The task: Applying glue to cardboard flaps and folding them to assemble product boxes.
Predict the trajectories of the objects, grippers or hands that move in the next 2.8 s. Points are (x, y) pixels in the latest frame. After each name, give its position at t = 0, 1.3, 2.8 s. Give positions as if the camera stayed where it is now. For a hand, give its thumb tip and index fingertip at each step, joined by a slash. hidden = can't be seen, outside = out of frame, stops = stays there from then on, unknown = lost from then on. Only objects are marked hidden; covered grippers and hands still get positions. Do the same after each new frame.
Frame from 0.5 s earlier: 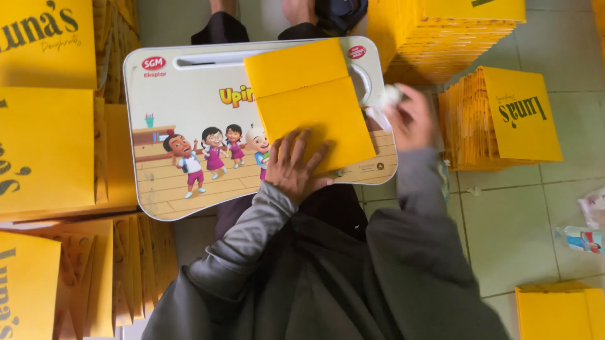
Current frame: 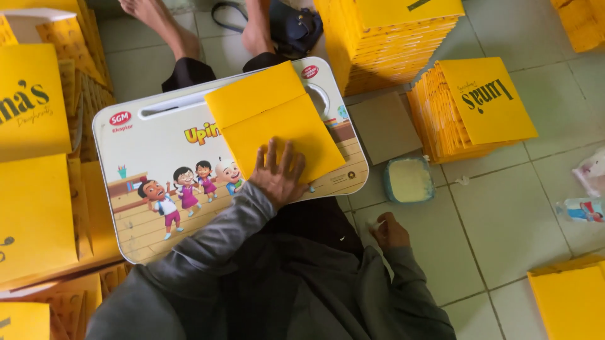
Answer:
yellow Luna's paper bag: (274, 130) (304, 131) outside
small white wad of tissue: (378, 225) (381, 248) hidden
left hand: (307, 182)/(302, 155) (221, 169)/(233, 148) (365, 21)/(337, 4)
right hand: (372, 228)/(379, 223) (398, 214)/(395, 197) outside

